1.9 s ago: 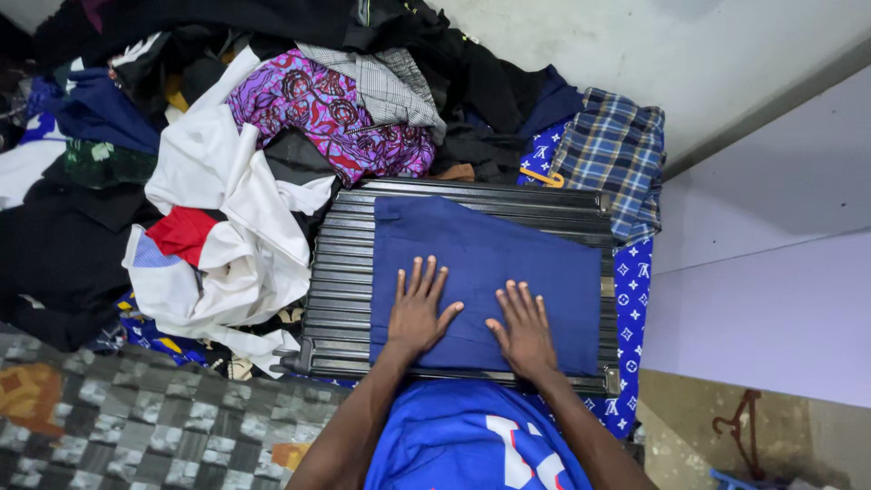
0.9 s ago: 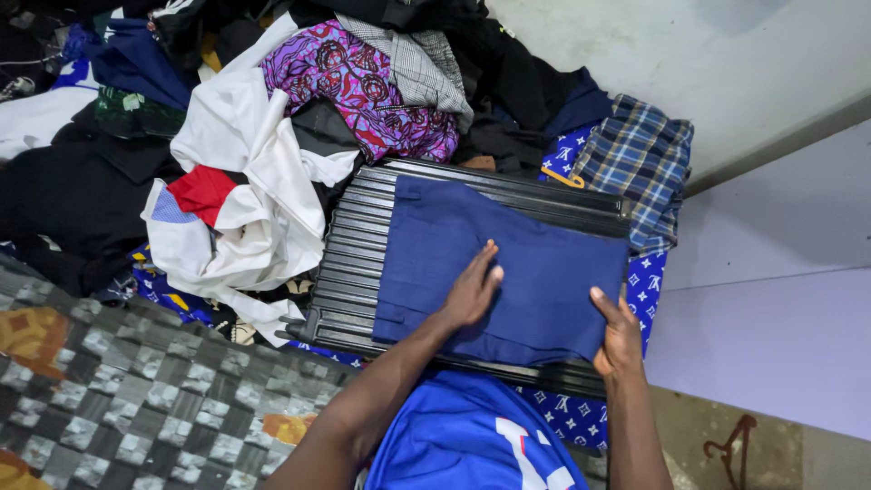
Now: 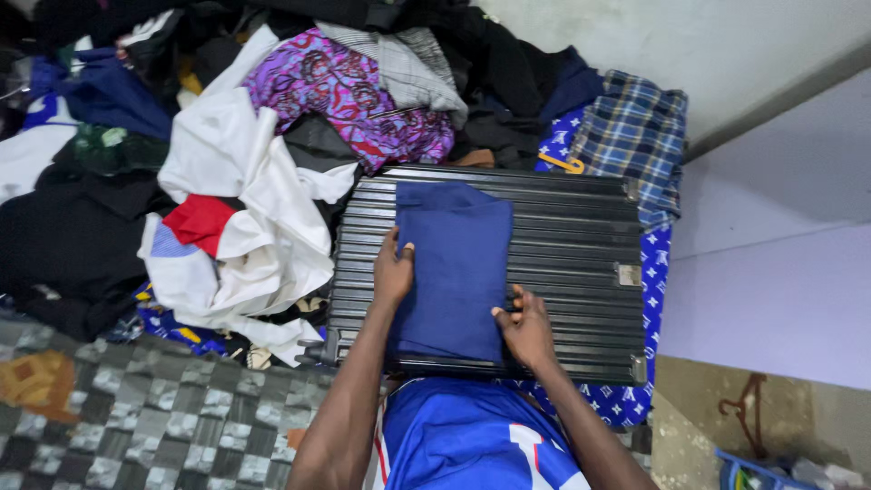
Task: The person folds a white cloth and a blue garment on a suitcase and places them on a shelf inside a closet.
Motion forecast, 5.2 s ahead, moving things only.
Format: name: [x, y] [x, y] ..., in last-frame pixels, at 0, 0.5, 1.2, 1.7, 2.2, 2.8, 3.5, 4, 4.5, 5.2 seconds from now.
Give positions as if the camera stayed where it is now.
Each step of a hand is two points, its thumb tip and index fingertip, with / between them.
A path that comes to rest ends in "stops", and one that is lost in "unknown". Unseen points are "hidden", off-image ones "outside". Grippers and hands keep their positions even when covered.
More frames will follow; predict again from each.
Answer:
navy blue garment: [453, 272] [443, 268] [481, 285] [491, 285] [506, 318] [666, 454] outside outside outside outside
left hand: [413, 244]/[397, 224] [518, 269]/[507, 229] [473, 304]/[456, 272] [468, 328]/[432, 299] [426, 314]/[461, 305] [557, 331]/[619, 358] outside outside outside outside
right hand: [497, 310]/[512, 286] [481, 324]/[488, 311] [520, 339]/[543, 326] [517, 344]/[517, 343] [554, 365]/[552, 347] outside/[723, 478] outside outside outside outside

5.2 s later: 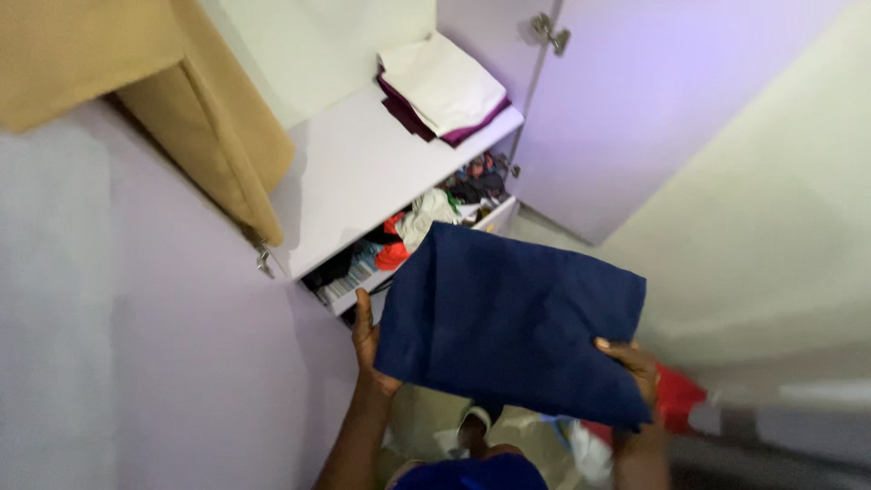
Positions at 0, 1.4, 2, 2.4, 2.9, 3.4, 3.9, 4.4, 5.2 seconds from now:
navy blue garment: [510, 324] [409, 54] [414, 77] [406, 69] [410, 73] [403, 68] [402, 53] [383, 49] [383, 49]
left hand: [358, 296]/[414, 284] [376, 62]/[368, 59] [382, 45]/[365, 30] [415, 62]/[401, 48] [413, 57]/[396, 44] [405, 59]/[390, 46] [404, 95]/[396, 74] [371, 112]/[366, 110] [268, 328]/[255, 330]
right hand: [606, 347]/[595, 342] [445, 92]/[454, 92] [471, 96]/[478, 100] [475, 95]/[491, 82] [439, 97]/[459, 72] [421, 140]/[426, 112] [415, 134]/[418, 107] [440, 135]/[440, 127] [381, 174]/[368, 176]

